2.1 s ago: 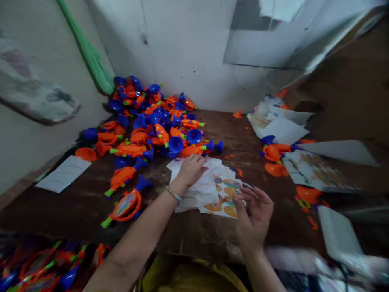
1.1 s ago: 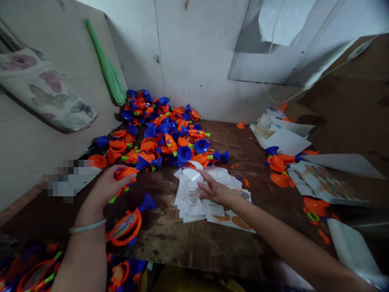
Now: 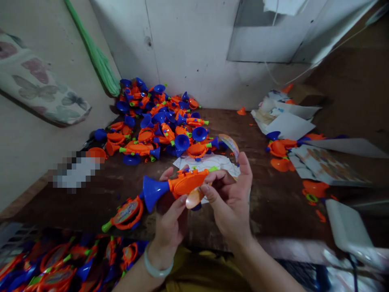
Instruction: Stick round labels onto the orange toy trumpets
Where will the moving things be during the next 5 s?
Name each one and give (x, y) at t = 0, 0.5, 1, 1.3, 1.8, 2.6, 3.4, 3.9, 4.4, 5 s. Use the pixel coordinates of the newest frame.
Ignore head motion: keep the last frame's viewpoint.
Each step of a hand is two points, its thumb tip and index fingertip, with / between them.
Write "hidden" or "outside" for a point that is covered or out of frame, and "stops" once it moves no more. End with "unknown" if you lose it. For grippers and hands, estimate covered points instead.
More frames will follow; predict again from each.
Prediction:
orange oval label: (194, 198) (191, 194) (192, 191) (192, 190) (189, 187) hidden hidden hidden hidden hidden
colourful oval picture label: (229, 144) (234, 148) (239, 147) (240, 148) (226, 134) (189, 193) (191, 187) (189, 187) (186, 190) (184, 191)
left hand: (187, 193)/(170, 171) (191, 202)/(175, 177) (189, 193)/(174, 180) (188, 193)/(172, 180) (183, 185)/(175, 174) (187, 201)/(178, 172) (172, 200)/(175, 168) (170, 203)/(173, 169) (180, 193)/(175, 171) (180, 193)/(172, 174)
right hand: (201, 186)/(238, 153) (202, 185)/(247, 154) (201, 183)/(248, 158) (201, 180)/(249, 158) (209, 167)/(250, 140) (196, 178)/(199, 177) (195, 173)/(199, 171) (192, 171)/(196, 170) (188, 175)/(191, 174) (188, 176)/(186, 175)

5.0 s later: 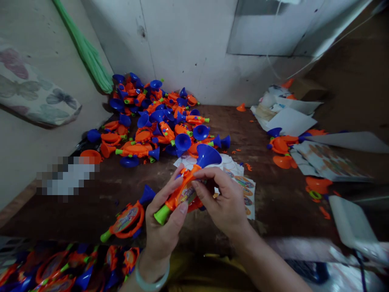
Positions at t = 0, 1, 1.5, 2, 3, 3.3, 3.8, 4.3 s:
orange toy trumpet with blue bell: (185, 191) (124, 192) stops
sheet of oval labels: (244, 197) (233, 189) (248, 181) (246, 205) (232, 196) (236, 220) (230, 210) (230, 208)
colourful oval picture label: (187, 195) (122, 191) stops
left hand: (185, 201)/(176, 180) (196, 205)/(204, 193) (202, 202)/(204, 195) (223, 210)/(219, 184) (199, 193)/(201, 192) (212, 197)/(214, 200) (191, 178)/(190, 180) (204, 182)/(197, 186)
right hand: (194, 181)/(191, 181) (247, 187)/(243, 179) (269, 174)/(263, 171) (256, 176)/(268, 168) (245, 187)/(239, 184) (220, 202)/(213, 197) (226, 290)/(204, 272) (223, 201)/(220, 195)

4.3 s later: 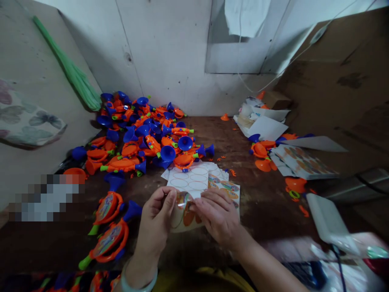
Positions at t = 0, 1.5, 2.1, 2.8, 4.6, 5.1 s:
orange toy trumpet with blue bell: (184, 161) (185, 160) (175, 177) (180, 196) (176, 194) (172, 197)
sheet of oval labels: (188, 211) (191, 190) (177, 208) stops
orange oval label: (188, 214) hidden hidden (194, 162) (180, 196) (176, 199)
colourful oval picture label: hidden hidden hidden (219, 143) (210, 153) (216, 159)
left hand: (179, 191)/(177, 195) (189, 197)/(195, 185) unknown
right hand: (199, 208)/(190, 202) (199, 159)/(195, 150) (177, 192)/(181, 174) (200, 172)/(229, 146) (181, 195)/(217, 160) (188, 190)/(224, 167)

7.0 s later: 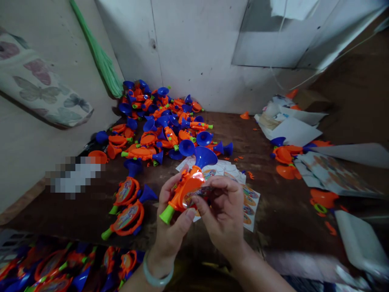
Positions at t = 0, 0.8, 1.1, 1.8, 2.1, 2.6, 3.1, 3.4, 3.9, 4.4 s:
orange toy trumpet with blue bell: (187, 188) (189, 188) (188, 191) (127, 194) (150, 216) stops
sheet of oval labels: hidden (205, 206) (205, 206) (207, 202) (208, 196) (199, 191) (194, 192) (190, 191) (182, 186) (185, 188)
colourful oval picture label: (199, 195) (195, 195) (191, 198) (128, 192) (135, 198) (150, 215) stops
orange oval label: hidden hidden hidden (206, 218) (207, 212) (210, 209) (208, 213) (205, 213) (199, 196) (205, 201)
colourful oval picture label: hidden hidden hidden (200, 207) (202, 202) (202, 197) (200, 202) (198, 201) (221, 231) (214, 175)
left hand: (191, 205)/(177, 177) (190, 203)/(179, 181) (190, 205)/(180, 186) (120, 199)/(116, 193) (162, 211)/(166, 200) (198, 190)/(191, 177) (195, 188)/(192, 178) (194, 186)/(193, 178) (182, 176)/(184, 171) (187, 180)/(186, 173)
right hand: (196, 195)/(210, 185) (199, 188)/(205, 186) (198, 185)/(201, 185) (215, 199)/(217, 178) (223, 186)/(223, 173) (228, 178)/(227, 170) (213, 190)/(209, 186) (211, 193)/(205, 186) (224, 202)/(217, 206) (215, 192)/(226, 178)

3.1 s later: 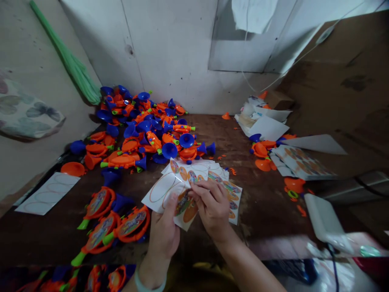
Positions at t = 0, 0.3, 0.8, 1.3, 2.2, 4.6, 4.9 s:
sheet of oval labels: (175, 193) (170, 193) (164, 189) (167, 190) (189, 179) hidden hidden
orange oval label: (190, 213) (187, 213) (182, 197) (186, 201) hidden (187, 182) (187, 183)
colourful oval picture label: (182, 203) (180, 202) (201, 227) (194, 174) (231, 149) (230, 146) (229, 131)
left hand: (175, 189)/(174, 180) (174, 187)/(175, 179) (163, 179)/(166, 174) (168, 182)/(168, 176) (183, 180)/(169, 171) unknown
right hand: (194, 189)/(189, 185) (192, 192)/(184, 186) (202, 199)/(196, 204) (196, 191)/(202, 176) (214, 174)/(214, 165) (198, 175)/(242, 152) (197, 169)/(238, 142)

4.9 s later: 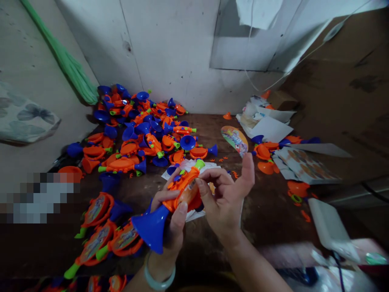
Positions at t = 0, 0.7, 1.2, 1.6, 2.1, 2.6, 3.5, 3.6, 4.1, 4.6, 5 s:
orange toy trumpet with blue bell: (182, 191) (186, 202) (184, 199) (182, 198) (181, 195) (183, 199) (159, 207) (158, 207) (113, 214) (114, 223) (114, 223)
sheet of oval labels: hidden (191, 198) (191, 198) (191, 198) (191, 198) (191, 198) (191, 198) (191, 198) (184, 197) (195, 230) (204, 221)
colourful oval picture label: (235, 140) (212, 172) (194, 196) (190, 200) (189, 197) (187, 201) hidden hidden hidden hidden hidden
left hand: (183, 200)/(177, 196) (196, 188)/(197, 177) (186, 208)/(177, 180) (186, 210)/(174, 182) (182, 203)/(174, 183) (184, 209)/(174, 194) unknown
right hand: (199, 179)/(245, 152) (218, 189)/(226, 165) (198, 188)/(209, 181) (195, 195)/(205, 187) (194, 195)/(204, 187) (198, 183)/(200, 186) (186, 175)/(212, 146) (197, 167)/(210, 149) (197, 182)/(193, 171) (202, 194)/(196, 183) (204, 193)/(197, 192)

